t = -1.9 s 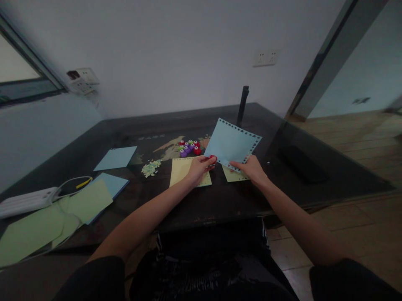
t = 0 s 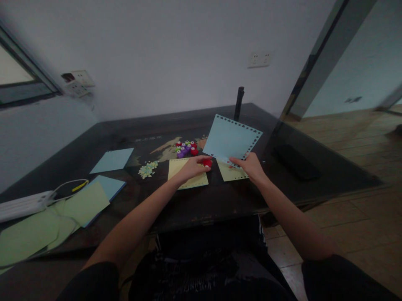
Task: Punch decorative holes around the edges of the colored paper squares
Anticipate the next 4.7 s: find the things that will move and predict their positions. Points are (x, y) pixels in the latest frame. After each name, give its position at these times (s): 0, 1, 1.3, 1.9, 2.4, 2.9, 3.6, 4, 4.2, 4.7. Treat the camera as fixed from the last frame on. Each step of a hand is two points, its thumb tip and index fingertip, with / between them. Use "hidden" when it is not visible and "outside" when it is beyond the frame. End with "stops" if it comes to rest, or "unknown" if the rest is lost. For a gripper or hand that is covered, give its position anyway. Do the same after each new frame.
blue paper square with punched edges: (231, 140) (236, 138) (249, 132) (278, 137) (273, 138) (272, 138) (240, 148) (237, 152) (239, 156) (236, 163)
red craft punch: (208, 163) (205, 160) (202, 155) (215, 146) (220, 141) (218, 142) hidden hidden hidden (218, 144)
left hand: (210, 169)/(214, 159) (207, 166)/(210, 155) (207, 158)/(205, 154) (219, 142)/(220, 140) (223, 146)/(222, 140) (220, 147)/(219, 139) (220, 156)/(219, 156) (221, 161)/(218, 151) (222, 165)/(223, 161) (223, 170)/(224, 166)
right hand: (230, 160)/(231, 156) (233, 155)/(234, 154) (246, 148)/(246, 148) (271, 155)/(272, 154) (267, 156)/(266, 156) (267, 156)/(266, 155) (247, 161)/(246, 158) (254, 158)/(255, 155) (255, 160)/(255, 155) (254, 165)/(252, 159)

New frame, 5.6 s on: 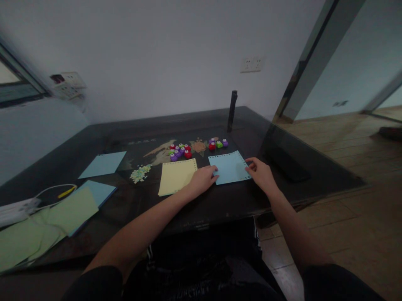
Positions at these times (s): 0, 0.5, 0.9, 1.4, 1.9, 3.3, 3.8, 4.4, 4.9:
yellow paper square with punched edges: (178, 176) (178, 176) (178, 176) (178, 176) (178, 176) (176, 166) (178, 164) (141, 140) (141, 141)
left hand: (218, 176)/(218, 172) (217, 175)/(218, 171) (190, 161)/(194, 160) (168, 167)/(169, 162) (171, 170)/(172, 162) (167, 161)/(171, 159) (173, 170)/(175, 174) (149, 150)/(151, 154) (155, 153)/(157, 153)
right hand: (247, 169)/(245, 163) (248, 169)/(246, 165) (239, 160)/(236, 158) (190, 159)/(190, 159) (190, 166)/(189, 160) (193, 149)/(195, 148) (196, 147)/(197, 145) (194, 146)/(194, 149) (178, 155)/(180, 156)

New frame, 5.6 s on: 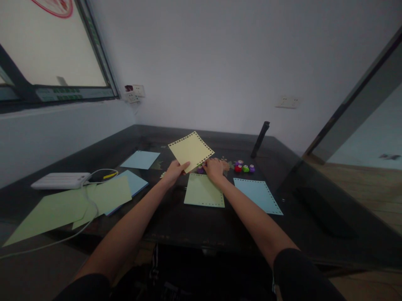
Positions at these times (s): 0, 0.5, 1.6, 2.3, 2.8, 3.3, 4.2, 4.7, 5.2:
yellow paper square with punched edges: (191, 150) (192, 152) (192, 151) (216, 157) (216, 157) (217, 156) (220, 161) stops
purple craft punch: hidden (203, 169) (211, 161) (233, 177) (233, 178) (233, 178) stops
left hand: (191, 163)/(191, 164) (192, 164)/(191, 166) (199, 167)/(198, 168) (219, 177)/(219, 176) (219, 177)/(219, 175) (218, 177)/(218, 175) (222, 182)/(223, 177) (222, 182)/(223, 177) (222, 183)/(225, 174)
right hand: (204, 166)/(206, 164) (203, 168)/(206, 164) (208, 164)/(210, 160) (235, 176)/(233, 174) (233, 177)/(232, 175) (234, 177)/(232, 175) (228, 184)/(229, 180) stops

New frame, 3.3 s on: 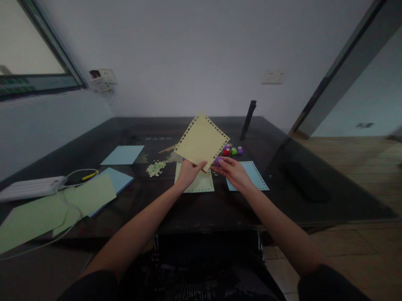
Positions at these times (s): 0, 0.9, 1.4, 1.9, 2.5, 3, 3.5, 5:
yellow paper square with punched edges: (202, 141) (206, 146) (207, 145) (208, 146) (208, 147) (208, 147) (210, 148) (203, 146)
left hand: (205, 163)/(205, 160) (209, 167)/(210, 162) (209, 168)/(210, 162) (209, 168)/(212, 159) (210, 169)/(211, 167) (211, 169)/(211, 167) (211, 170)/(212, 170) (206, 166)/(207, 170)
right hand: (219, 161)/(218, 159) (214, 168)/(216, 165) (214, 168)/(215, 166) (214, 168)/(216, 166) (214, 168)/(216, 166) (214, 168)/(216, 167) (214, 169)/(216, 166) (216, 165)/(216, 164)

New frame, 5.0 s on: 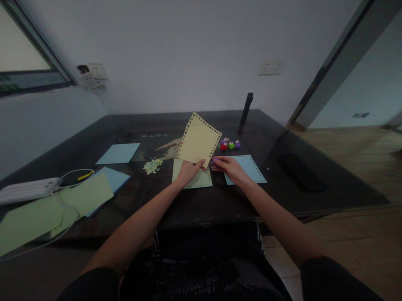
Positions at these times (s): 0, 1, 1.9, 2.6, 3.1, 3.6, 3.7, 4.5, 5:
yellow paper square with punched edges: (199, 141) (199, 141) (200, 140) (203, 142) (204, 144) (215, 150) (216, 150) (246, 162) (244, 166)
purple craft punch: (215, 161) (222, 158) (239, 139) (230, 144) (229, 143) (228, 144) stops
left hand: (203, 161)/(205, 165) (204, 161)/(205, 161) (200, 158)/(199, 161) (201, 160)/(200, 161) (202, 161)/(200, 162) (207, 164)/(207, 164) (207, 163)/(206, 162) (228, 169)/(229, 169) (228, 173)/(229, 172)
right hand: (213, 160)/(213, 159) (217, 156)/(218, 158) (235, 140)/(236, 138) (226, 150)/(226, 148) (224, 147)/(225, 145) (223, 144)/(223, 145) (226, 146)/(226, 146) (255, 158)/(254, 153) (255, 159)/(253, 156)

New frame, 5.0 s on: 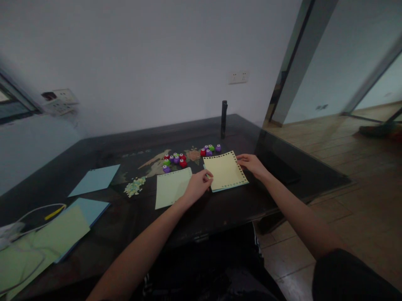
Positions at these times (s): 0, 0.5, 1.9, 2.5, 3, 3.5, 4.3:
left hand: (212, 180)/(213, 179) (211, 185)/(213, 183) (215, 192)/(217, 185) (206, 178)/(207, 174) (164, 168)/(165, 168) (169, 181)/(168, 172) (171, 185)/(168, 173)

